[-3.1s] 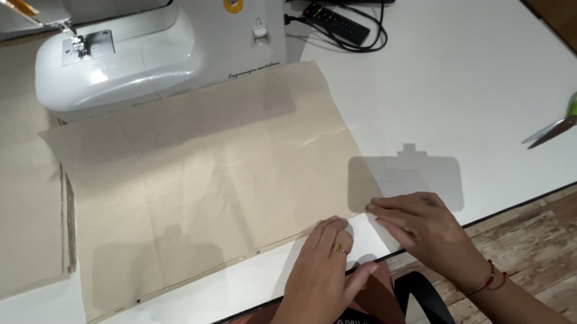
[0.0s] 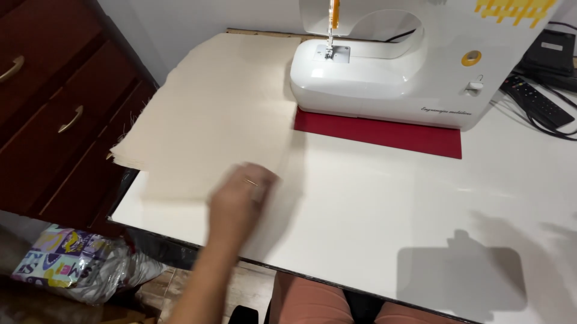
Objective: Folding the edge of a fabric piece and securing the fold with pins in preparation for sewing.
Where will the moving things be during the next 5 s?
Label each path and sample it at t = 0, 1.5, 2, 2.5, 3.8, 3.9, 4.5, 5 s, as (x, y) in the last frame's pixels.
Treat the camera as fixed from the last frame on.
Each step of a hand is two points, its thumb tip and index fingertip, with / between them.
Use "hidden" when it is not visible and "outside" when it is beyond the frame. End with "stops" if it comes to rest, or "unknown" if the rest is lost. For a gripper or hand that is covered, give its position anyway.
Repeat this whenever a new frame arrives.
plain beige fabric piece: (216, 117) (419, 194) (412, 196) (395, 192) (382, 188) (382, 188) (379, 188) (384, 189)
left hand: (263, 184)/(272, 181) (322, 262)/(334, 225) (304, 256)/(312, 233) (299, 240)/(297, 241) (296, 237)/(285, 239) (293, 237)/(283, 238) (305, 276)/(294, 245) (317, 287)/(299, 243)
right hand: (551, 243)/(543, 210) (458, 216)/(446, 187) (342, 256)/(330, 249) (313, 252)/(322, 246) (311, 248)/(329, 255) (311, 247)/(328, 253) (310, 245)/(325, 253) (317, 250)/(330, 253)

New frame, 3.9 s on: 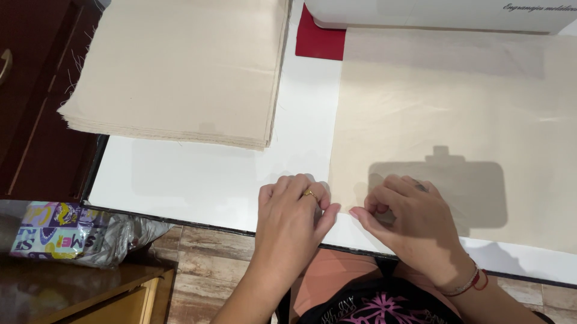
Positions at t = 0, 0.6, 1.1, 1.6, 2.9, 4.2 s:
plain beige fabric piece: (460, 135) (458, 135) (462, 136) (469, 136) (499, 137) (510, 138)
left hand: (337, 204)/(324, 206) (358, 251)/(341, 215) (372, 261)/(346, 212) (386, 281)/(357, 214) (415, 285)/(392, 217) (462, 283)/(453, 227)
right hand: (356, 212)/(377, 218) (354, 210)/(375, 219) (363, 214)/(380, 218) (390, 217)/(395, 217) (421, 222)/(431, 222) (458, 231)/(477, 233)

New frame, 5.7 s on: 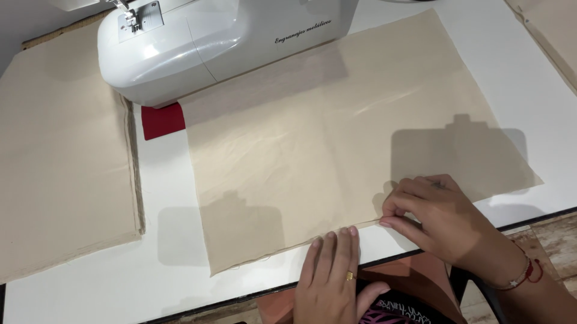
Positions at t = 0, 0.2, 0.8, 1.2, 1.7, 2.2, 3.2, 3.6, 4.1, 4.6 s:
plain beige fabric piece: (347, 144) (348, 145) (344, 143) (343, 148) (341, 146) (343, 148) (336, 153) (331, 154) stops
left hand: (394, 283)/(354, 230) (398, 283)/(359, 228) (399, 284)/(364, 226) (414, 285)/(378, 223) (428, 280)/(387, 219) (445, 284)/(401, 219) (479, 278)/(443, 207) (494, 282)/(444, 208) (503, 277)/(459, 205) (515, 269)/(469, 208)
right hand: (384, 220)/(392, 221) (383, 221)/(399, 220) (388, 218)/(402, 218) (407, 216)/(415, 217) (420, 214)/(425, 214) (436, 214)/(439, 214) (461, 215)/(471, 212) (470, 202)/(472, 199) (487, 203)/(493, 199) (503, 202)/(509, 197)

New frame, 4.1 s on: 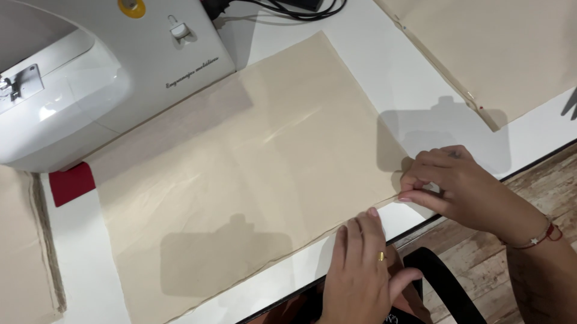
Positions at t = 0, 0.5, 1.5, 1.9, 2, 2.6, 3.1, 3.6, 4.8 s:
plain beige fabric piece: (251, 182) (248, 178) (246, 178) (245, 180) (249, 180) (249, 182) (246, 182) (250, 181) (254, 165)
left hand: (425, 270)/(373, 210) (434, 261)/(385, 211) (437, 248)/(403, 188) (435, 246)/(404, 190) (434, 247)/(402, 189) (436, 246)/(402, 186) (437, 244)/(407, 185) (438, 243)/(406, 183) (147, 314)/(127, 295)
right hand: (403, 201)/(408, 195) (417, 197)/(421, 191) (431, 172)/(437, 175) (429, 200)/(415, 185) (441, 192)/(420, 181) (427, 191)/(420, 176) (423, 177)/(426, 179) (423, 177)/(441, 169) outside

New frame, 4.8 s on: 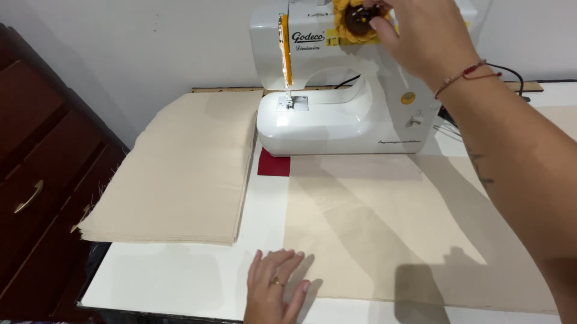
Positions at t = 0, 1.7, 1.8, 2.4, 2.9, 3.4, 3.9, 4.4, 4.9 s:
plain beige fabric piece: (410, 227) (410, 227) (410, 227) (410, 227) (386, 220) (383, 223) stops
left hand: (305, 281)/(301, 258) (295, 273)/(296, 256) (292, 274)/(295, 259) (295, 284)/(300, 281) (298, 318)/(297, 313) (282, 294)/(282, 291) (286, 285)/(282, 290) (290, 284)/(280, 292) (287, 285)/(284, 280)

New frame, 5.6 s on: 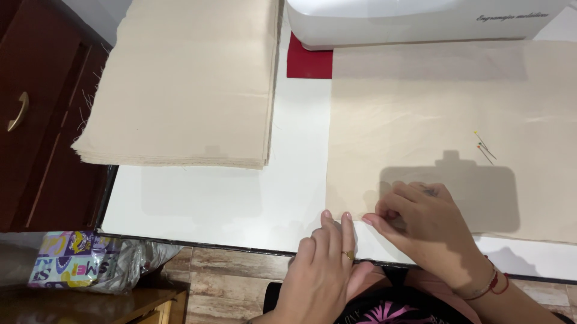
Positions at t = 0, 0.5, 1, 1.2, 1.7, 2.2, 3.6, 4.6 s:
plain beige fabric piece: (460, 140) (462, 137) (489, 139) (489, 137) (488, 138) (485, 140) (472, 138) (458, 137)
dark-headed sewing pin: (490, 151) (490, 151) (490, 151) (490, 151) (480, 153) (381, 179) (386, 214) (375, 214)
left hand: (374, 263)/(348, 214) (379, 292)/(371, 216) (378, 293)/(382, 217) (378, 289)/(382, 215) (372, 285)/(380, 217) (370, 289)/(378, 218) (390, 285)/(386, 210) (384, 271)/(346, 208)
right hand: (368, 218)/(388, 222) (387, 221)/(404, 224) (444, 177)/(441, 183) (491, 140)/(485, 146) (487, 145)/(487, 157) (389, 179)/(384, 179) (402, 225)/(393, 221) (414, 219)/(380, 212)

